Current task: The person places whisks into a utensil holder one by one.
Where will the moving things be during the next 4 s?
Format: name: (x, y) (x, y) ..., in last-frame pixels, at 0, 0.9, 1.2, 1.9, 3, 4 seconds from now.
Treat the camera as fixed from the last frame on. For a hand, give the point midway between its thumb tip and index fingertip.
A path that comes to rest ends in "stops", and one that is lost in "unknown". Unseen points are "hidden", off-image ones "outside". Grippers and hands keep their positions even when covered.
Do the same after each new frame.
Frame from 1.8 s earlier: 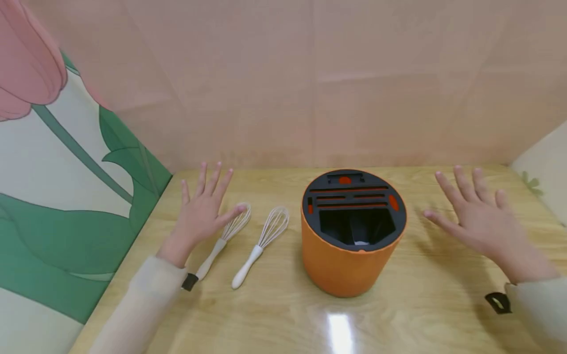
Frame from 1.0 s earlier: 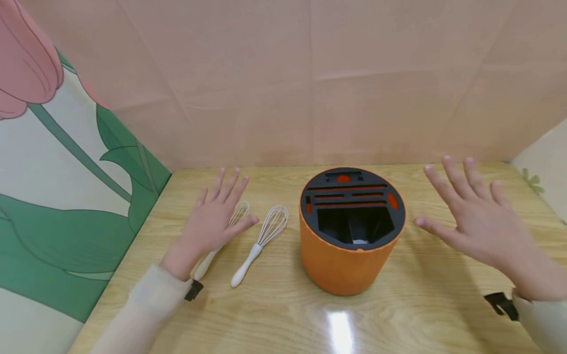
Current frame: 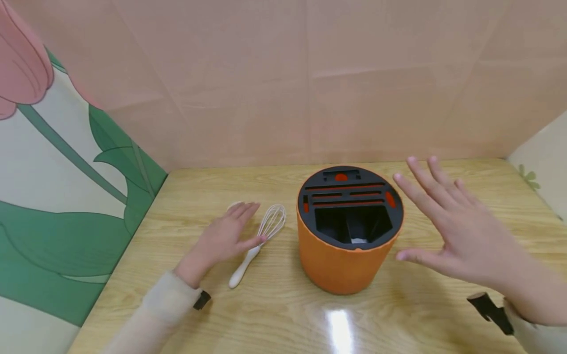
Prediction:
white whisk: (255, 248) (255, 248) (255, 247) (253, 245) (252, 244) (252, 237)
left hand: (273, 221) (271, 241) (269, 249) (267, 249) (269, 245) (267, 238)
right hand: (407, 219) (385, 228) (381, 229) stops

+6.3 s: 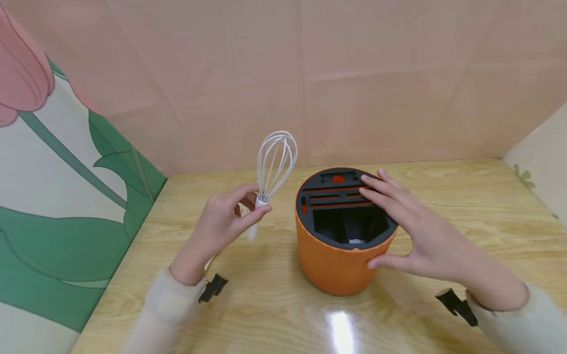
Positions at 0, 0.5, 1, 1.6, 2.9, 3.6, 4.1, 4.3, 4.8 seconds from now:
white whisk: (262, 201) (267, 191) (273, 182) (284, 174) (346, 203) (369, 216) (371, 226) (372, 229) (378, 228)
left hand: (277, 203) (282, 195) (287, 184) (297, 177) (360, 208) (383, 222) (382, 233) stops

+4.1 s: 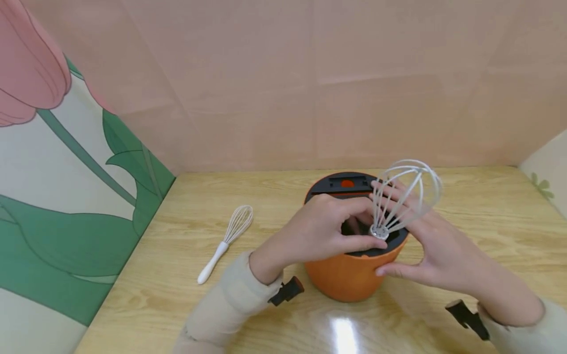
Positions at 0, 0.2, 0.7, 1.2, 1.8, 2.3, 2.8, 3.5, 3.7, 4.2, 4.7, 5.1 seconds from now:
left hand: (390, 239) (391, 241) (393, 238) (381, 233) (358, 226) (324, 215) (302, 211) (273, 217) (265, 217) unknown

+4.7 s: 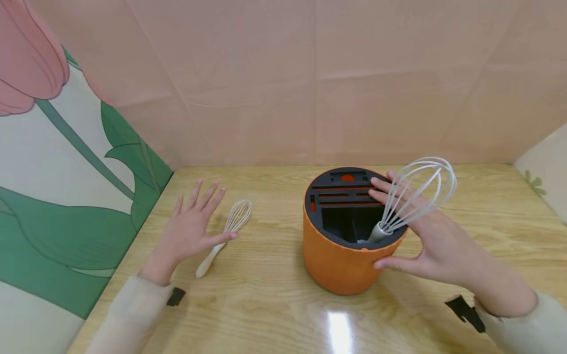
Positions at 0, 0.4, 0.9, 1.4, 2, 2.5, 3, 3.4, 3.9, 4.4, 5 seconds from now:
white whisk: (223, 238) (223, 238) (223, 238) (223, 238) (223, 238) (223, 239) (222, 239) (222, 238) (226, 239) (229, 237) (236, 236)
left hand: (241, 211) (236, 215) (238, 224) (235, 230) (236, 239) (237, 244) (234, 247) (235, 247) (238, 244) (241, 243) (248, 240)

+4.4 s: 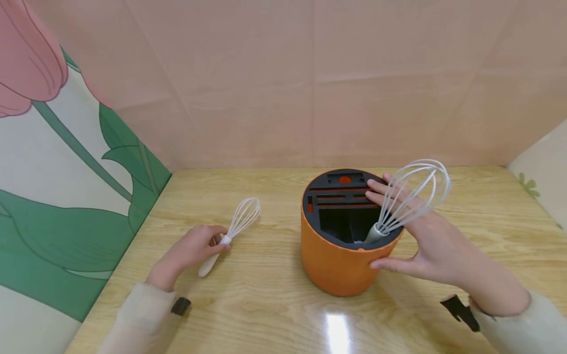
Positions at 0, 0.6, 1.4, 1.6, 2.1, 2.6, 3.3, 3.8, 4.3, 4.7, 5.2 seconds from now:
white whisk: (228, 238) (235, 237) (240, 232) (243, 230) (248, 219) (269, 213) (285, 201) (296, 193) (307, 184) (321, 180) (336, 188)
left hand: (240, 244) (246, 242) (255, 234) (257, 233) (263, 224) (283, 219) (299, 207) (309, 200) (319, 192) (332, 189) (349, 197)

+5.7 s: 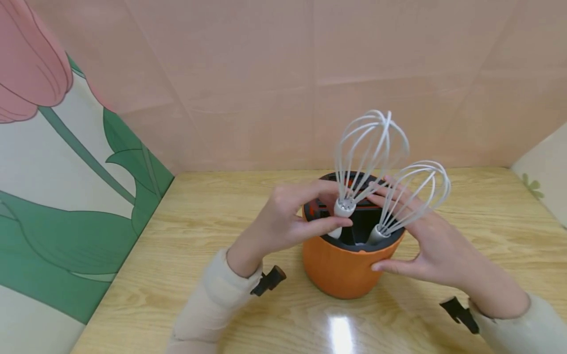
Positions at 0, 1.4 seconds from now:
white whisk: (346, 206) (350, 233)
left hand: (358, 214) (364, 240)

